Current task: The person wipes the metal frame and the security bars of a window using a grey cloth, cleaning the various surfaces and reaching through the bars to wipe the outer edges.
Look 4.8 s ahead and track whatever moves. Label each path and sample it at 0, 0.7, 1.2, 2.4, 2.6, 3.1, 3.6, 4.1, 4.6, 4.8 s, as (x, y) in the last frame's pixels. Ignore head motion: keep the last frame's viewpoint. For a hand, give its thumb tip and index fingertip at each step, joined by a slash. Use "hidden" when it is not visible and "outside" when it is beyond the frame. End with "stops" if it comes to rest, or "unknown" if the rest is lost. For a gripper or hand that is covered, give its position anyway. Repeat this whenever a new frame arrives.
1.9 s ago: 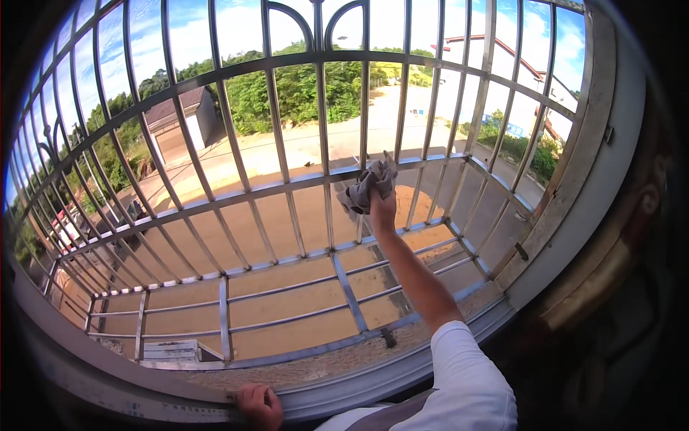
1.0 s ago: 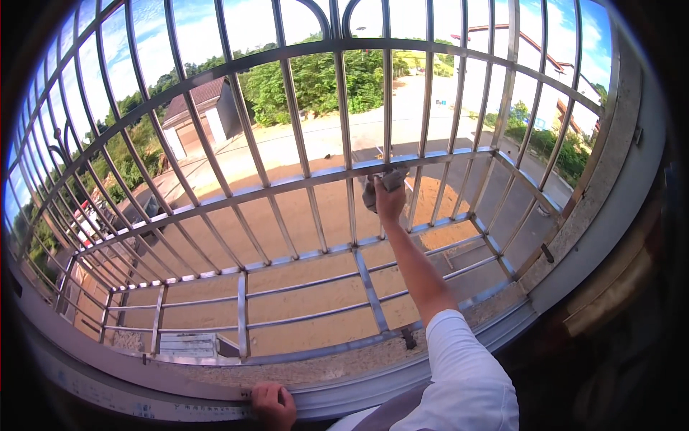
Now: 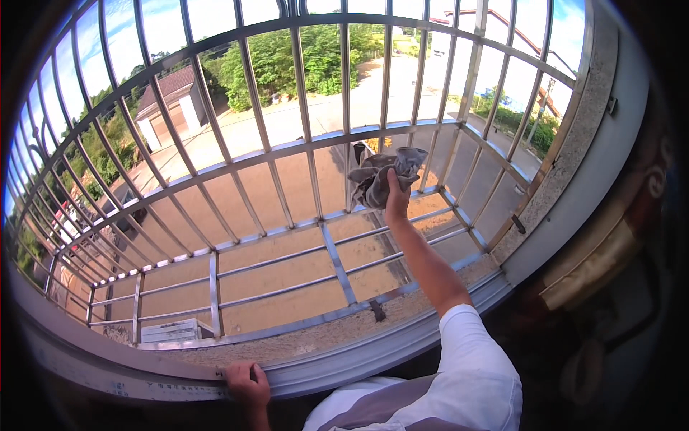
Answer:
grey cloth: (384, 177) (383, 191) (384, 185) (406, 149) (410, 145) (413, 177) (401, 189) (400, 204) (449, 140) (431, 146)
right hand: (388, 169)/(389, 166) (372, 182)/(387, 180) (369, 178)/(382, 172) (394, 137)/(403, 139) (401, 134)/(409, 137) (395, 160)/(400, 164) (386, 179)/(393, 180) (416, 184)/(412, 185) (436, 138)/(446, 136) (419, 139)/(432, 132)

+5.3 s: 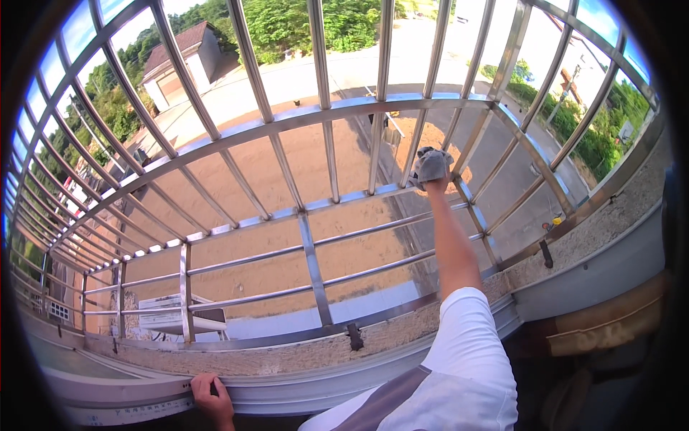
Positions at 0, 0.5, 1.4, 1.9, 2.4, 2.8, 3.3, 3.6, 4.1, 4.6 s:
grey cloth: (431, 167) (448, 169) (468, 166) (353, 195) (331, 152) (342, 194) (329, 138) (310, 199) (364, 200) (257, 163)
left hand: (215, 380)/(215, 378) (216, 375)/(216, 374) (218, 371)/(218, 371) (218, 371)/(216, 371) (214, 379)/(213, 379) (223, 369)/(223, 370) (230, 367)/(230, 366) (221, 376)/(220, 376) (242, 359)/(241, 359) (223, 375)/(221, 374)
right hand: (449, 151)/(441, 144) (462, 152)/(457, 148) (455, 161)/(458, 159) (354, 182)/(348, 176) (315, 144)/(323, 133) (334, 179)/(328, 175) (293, 134)/(304, 118) (293, 198)/(295, 191) (347, 201)/(347, 198) (229, 162)/(237, 148)

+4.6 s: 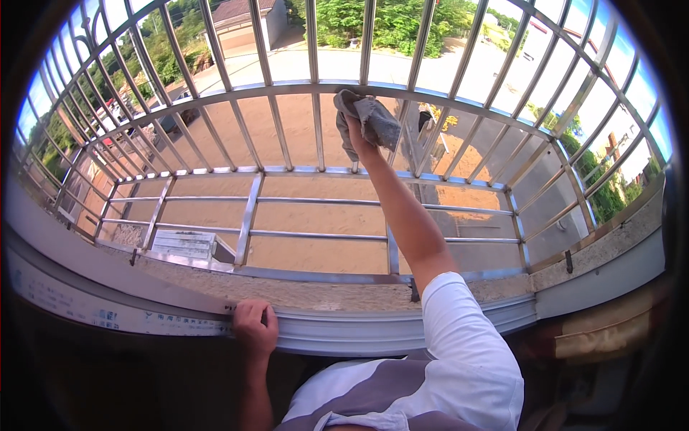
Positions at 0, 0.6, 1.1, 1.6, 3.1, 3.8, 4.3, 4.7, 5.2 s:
grey cloth: (366, 121) (359, 179) (320, 109) (339, 146) (309, 176) (275, 105) (276, 174) (274, 105) (276, 159)
left hand: (267, 308)/(265, 307) (274, 308)/(272, 308) (278, 309)/(275, 307) (294, 303)/(293, 301) (281, 309)/(280, 307) (281, 309)/(280, 308) (289, 308)/(287, 306) (287, 311)/(285, 309) (285, 312)/(283, 309)
right hand: (342, 111)/(349, 102) (353, 171)/(349, 167) (310, 105)/(324, 92) (357, 125)/(352, 121) (304, 164)/(306, 158) (293, 91)/(280, 87) (310, 143)/(304, 146) (247, 101)/(252, 96) (259, 161)/(263, 160)

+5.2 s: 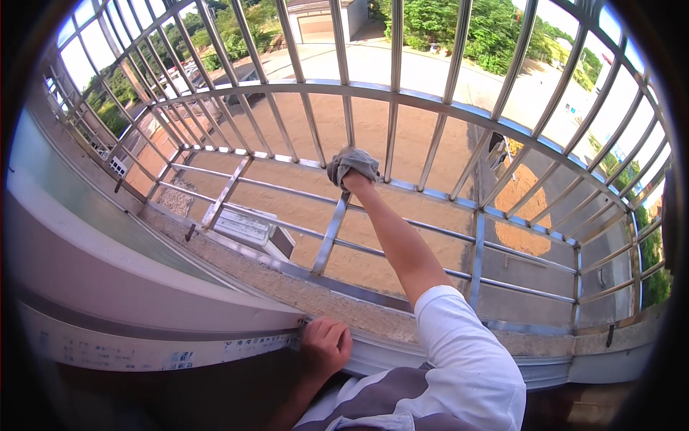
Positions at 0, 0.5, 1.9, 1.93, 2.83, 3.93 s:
grey cloth: (352, 167) (317, 144) (365, 243) (372, 247) (496, 259) (430, 336)
left hand: (343, 332)/(342, 330) (342, 333)/(341, 330) (334, 324)/(334, 323) (333, 324)/(333, 324) (335, 323)/(333, 322) (389, 326)/(395, 324)
right hand: (334, 165)/(338, 165) (311, 125)/(309, 121) (395, 186)/(367, 185) (403, 189)/(374, 186) (511, 232)/(502, 226) (434, 337)/(441, 322)

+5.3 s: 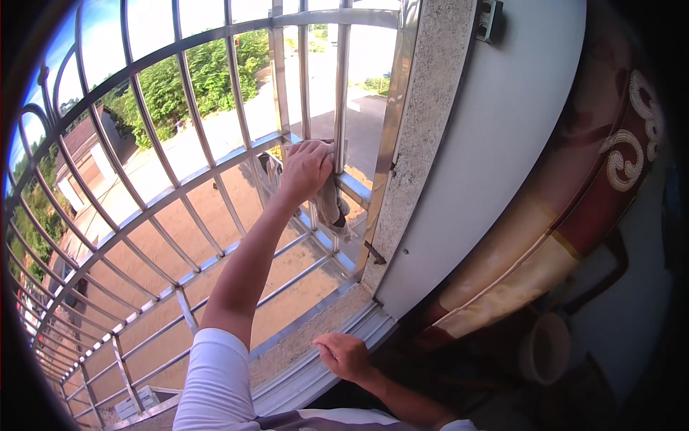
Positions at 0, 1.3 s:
grey cloth: (323, 187) (295, 169)
left hand: (324, 156)/(323, 149) (299, 134)/(297, 129)

